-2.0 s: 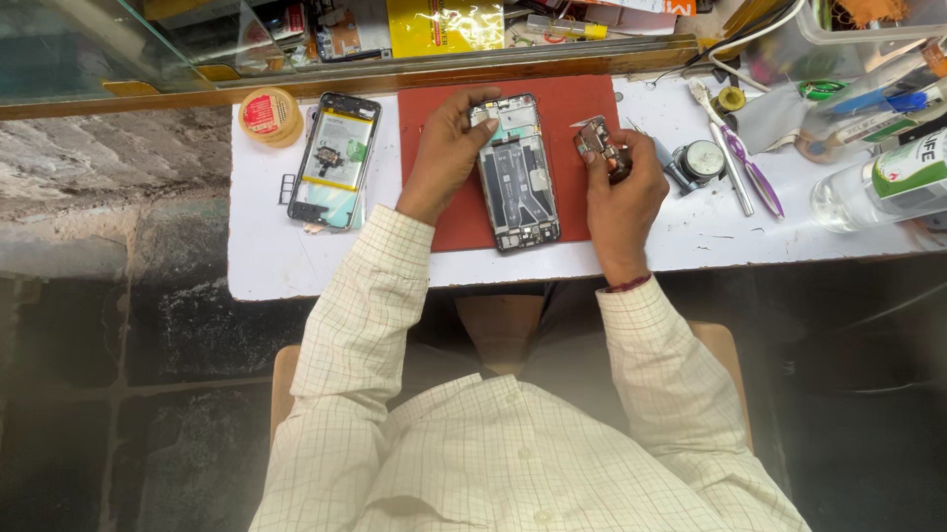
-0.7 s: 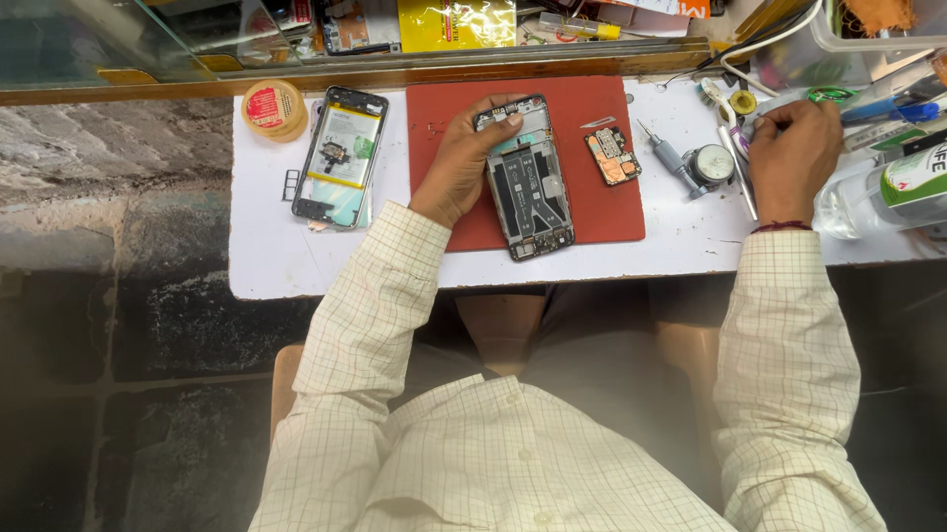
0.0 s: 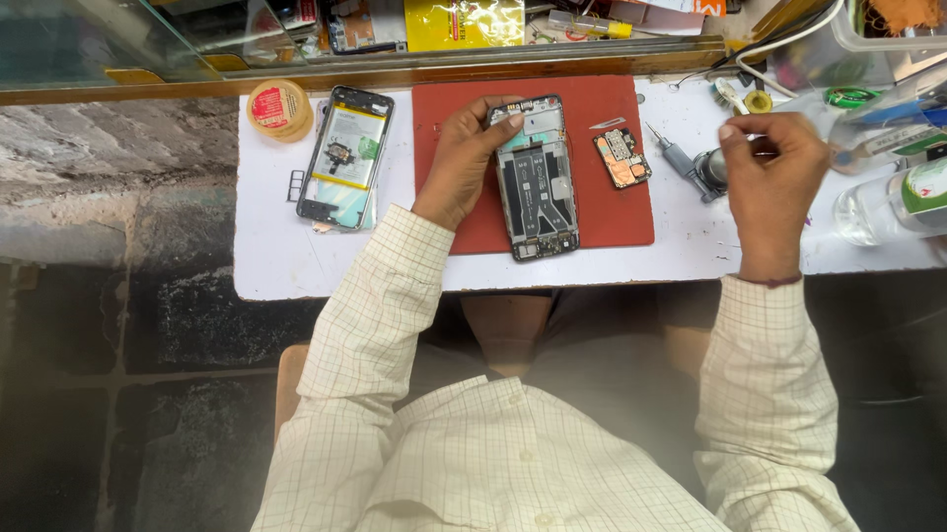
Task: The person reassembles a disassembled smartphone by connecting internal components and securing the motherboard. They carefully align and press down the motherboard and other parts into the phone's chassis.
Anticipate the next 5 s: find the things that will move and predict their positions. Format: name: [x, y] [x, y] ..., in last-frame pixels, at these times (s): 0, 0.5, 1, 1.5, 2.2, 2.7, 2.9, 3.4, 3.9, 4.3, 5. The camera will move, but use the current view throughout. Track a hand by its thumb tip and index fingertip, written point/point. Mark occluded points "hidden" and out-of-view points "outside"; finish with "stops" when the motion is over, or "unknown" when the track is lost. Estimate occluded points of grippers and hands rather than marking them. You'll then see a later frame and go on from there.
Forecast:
motherboard with copper foil: [621, 157] [619, 148] [640, 123] [616, 103] [613, 98] [585, 102] [568, 111] [544, 113] [544, 114] [551, 97] [548, 109]
left hand: [522, 119]/[521, 105] [516, 116]/[525, 106] [528, 157]/[519, 77] [534, 159]/[525, 78] [526, 144]/[506, 59] [527, 141]/[512, 63] [525, 132]/[519, 85] [509, 110]/[522, 122] [516, 115]/[533, 130] [520, 133]/[519, 81] [509, 116]/[531, 95]
right hand: [723, 131]/[729, 123] [606, 169]/[632, 128] [634, 138]/[655, 98] [615, 113]/[659, 65] [625, 99]/[648, 37] [603, 102]/[607, 60] [585, 105]/[581, 76] [551, 168]/[570, 76] [530, 145]/[558, 86] [564, 129]/[567, 67] [559, 137]/[556, 84]

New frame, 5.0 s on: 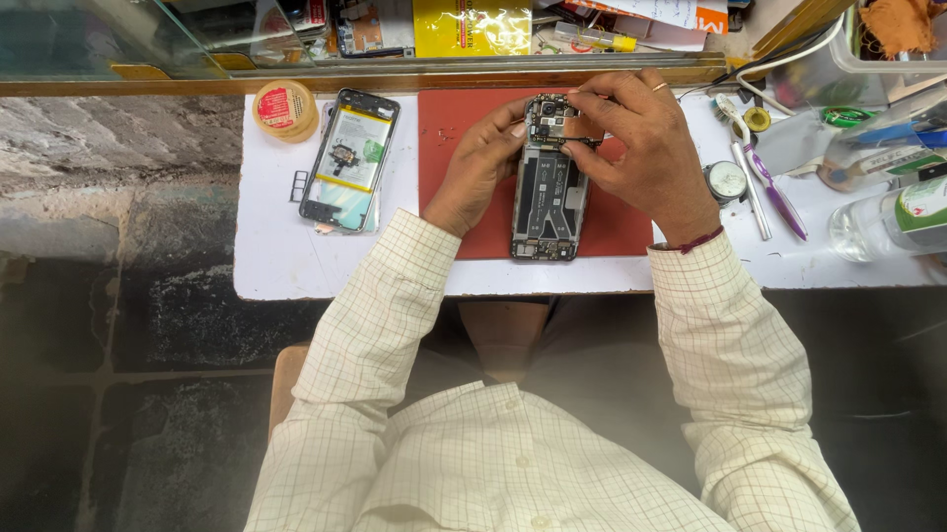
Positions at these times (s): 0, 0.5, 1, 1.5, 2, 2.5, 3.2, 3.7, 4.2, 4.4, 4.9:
left hand: [522, 126]/[544, 107] [526, 127]/[545, 102] [524, 123]/[544, 101] [523, 123]/[544, 100] [524, 124]/[544, 102] [523, 125]/[545, 102] [524, 122]/[546, 101] [528, 126]/[546, 106] [523, 120]/[543, 103] [525, 122]/[544, 103] [522, 122]/[534, 83]
right hand: [571, 148]/[572, 97] [570, 147]/[570, 91] [593, 118]/[582, 95] [590, 121]/[581, 102] [591, 119]/[580, 105] [588, 119]/[573, 107] [593, 116]/[576, 107] [591, 116]/[573, 109] [573, 158]/[584, 95] [578, 159]/[586, 96] [582, 154]/[577, 105]

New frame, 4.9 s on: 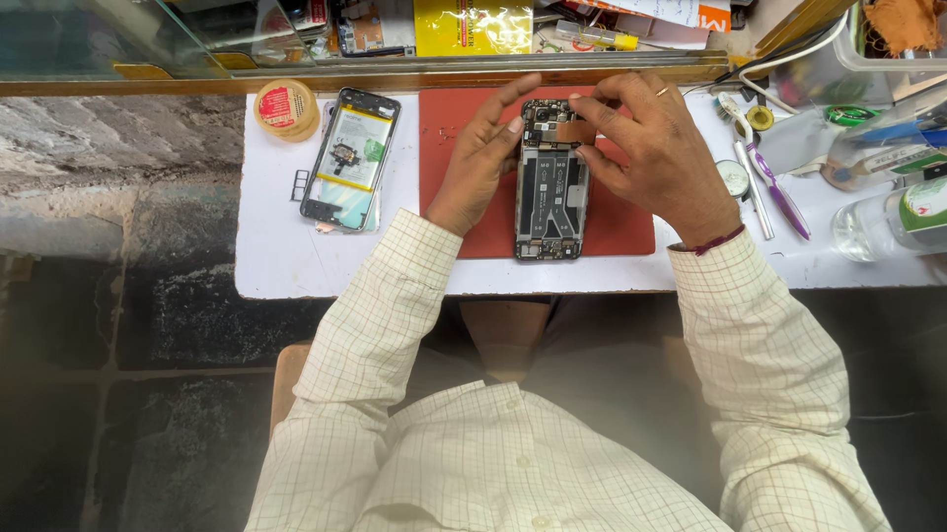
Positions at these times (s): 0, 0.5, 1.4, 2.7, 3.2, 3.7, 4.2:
left hand: [522, 123]/[533, 84] [523, 119]/[535, 109] [519, 119]/[528, 93] [524, 127]/[527, 88] [521, 125]/[526, 90] stops
right hand: [582, 154]/[576, 106] [590, 151]/[575, 108] [585, 129]/[598, 86] [582, 130]/[597, 87] [595, 104]/[598, 99] stops

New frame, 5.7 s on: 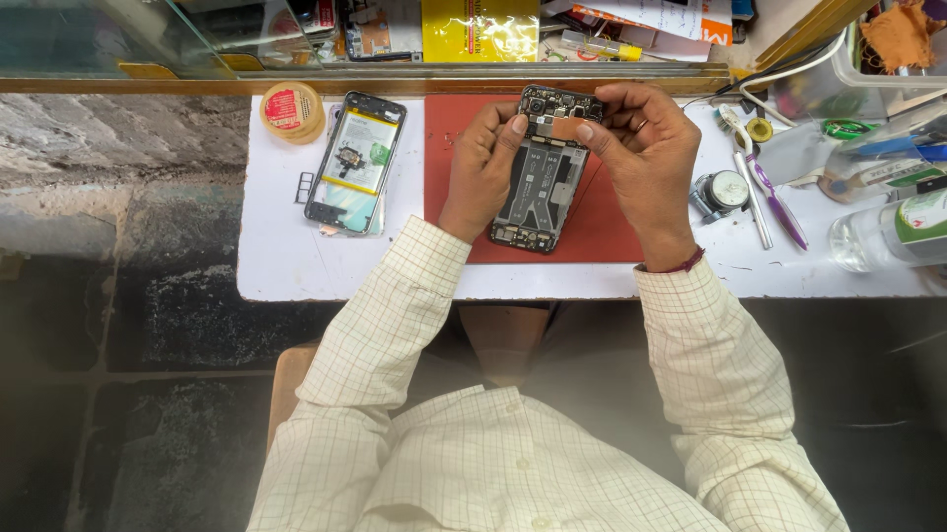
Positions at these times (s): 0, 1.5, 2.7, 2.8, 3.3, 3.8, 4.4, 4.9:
left hand: [522, 118]/[536, 119] [532, 129]/[546, 118] [530, 130]/[540, 109] [526, 128]/[538, 107] [515, 123]/[532, 100] [522, 123]/[537, 112] [515, 116]/[529, 120] [510, 120]/[536, 107]
right hand: [579, 126]/[599, 94] [596, 124]/[619, 84] [605, 122]/[621, 117] [602, 126]/[618, 121] [605, 116]/[620, 109] [601, 117]/[614, 108] [572, 146]/[598, 92] [581, 143]/[583, 103]

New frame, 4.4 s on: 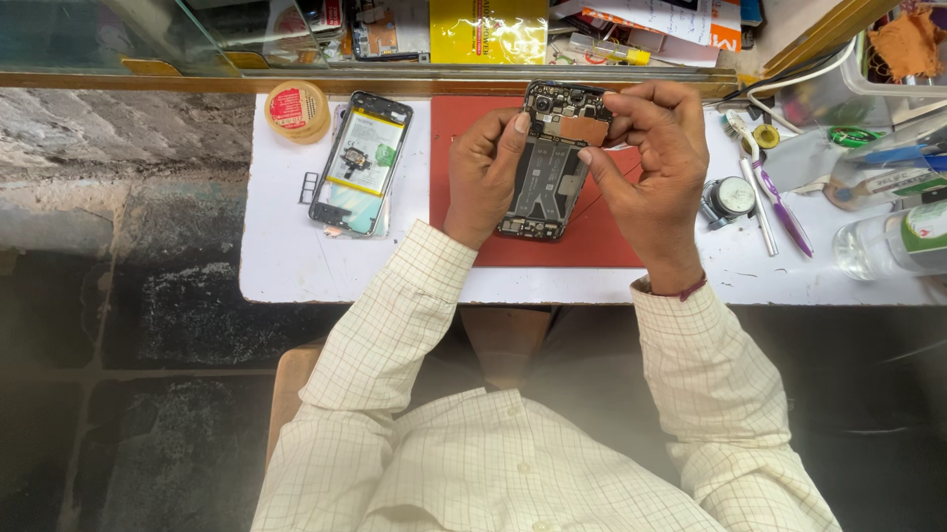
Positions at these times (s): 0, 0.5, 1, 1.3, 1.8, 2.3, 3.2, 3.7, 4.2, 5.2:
open smartphone chassis: [552, 166] [558, 170] [563, 171] [563, 172] [564, 172] [563, 172] [564, 169] [564, 171] [564, 171] [575, 170]
motherboard with copper foil: [568, 114] [571, 114] [571, 114] [571, 115] [576, 118] [572, 114] [571, 117] [573, 116] [573, 115] [619, 88]
left hand: [522, 120]/[536, 123] [517, 124]/[542, 111] [527, 126]/[551, 113] [531, 127]/[552, 109] [532, 129]/[553, 110] [532, 129]/[548, 107] [532, 134]/[544, 107] [537, 134]/[548, 107] [534, 133]/[545, 106] [568, 160]/[561, 99]
right hand: [580, 150]/[608, 97] [589, 148]/[592, 108] [587, 148]/[583, 116] [590, 151]/[591, 106] [576, 154]/[603, 79] [592, 133]/[588, 106] [610, 128]/[622, 109] [612, 119]/[622, 96] [597, 127]/[616, 90] [645, 102]/[661, 79]

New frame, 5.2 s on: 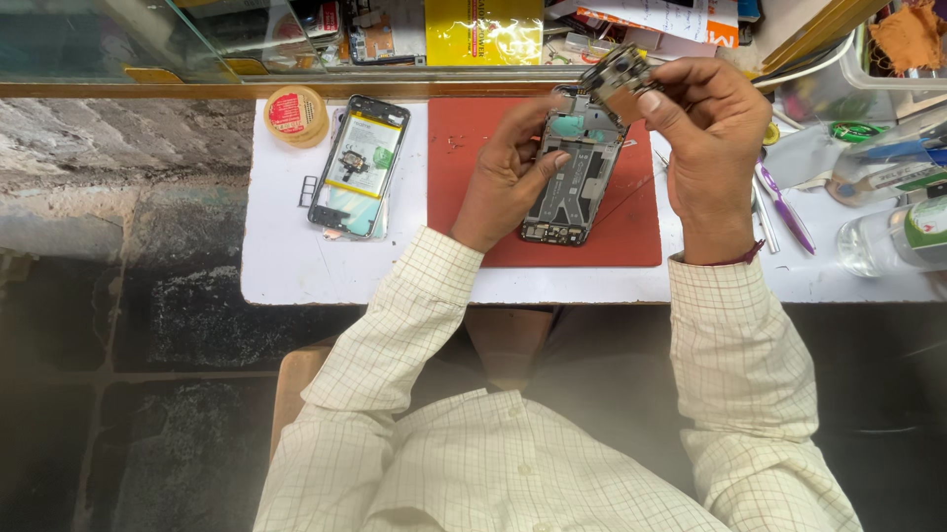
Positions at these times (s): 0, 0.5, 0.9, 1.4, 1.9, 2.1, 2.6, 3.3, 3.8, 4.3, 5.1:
motherboard with copper foil: [618, 86] [588, 111] [588, 113] [590, 114] [589, 112] [589, 111] [587, 113] [585, 117] [579, 114] [575, 109] [577, 117]
left hand: [569, 158]/[561, 97] [565, 162]/[579, 140] [563, 164]/[579, 148] [566, 159]/[554, 116] [565, 158]/[549, 117] [564, 158]/[555, 129] [567, 157]/[554, 102] [547, 122]/[552, 125] [547, 124]/[549, 123] [541, 113]/[547, 115] [540, 115]/[545, 122]
right hand: [645, 99]/[661, 76] [617, 112]/[616, 86] [614, 111]/[610, 94] [620, 114]/[612, 95] [616, 113]/[611, 96] [616, 115]/[611, 96] [611, 119]/[606, 98] [604, 114]/[605, 87] [598, 112]/[610, 96] [597, 129]/[614, 90] [609, 123]/[622, 87]

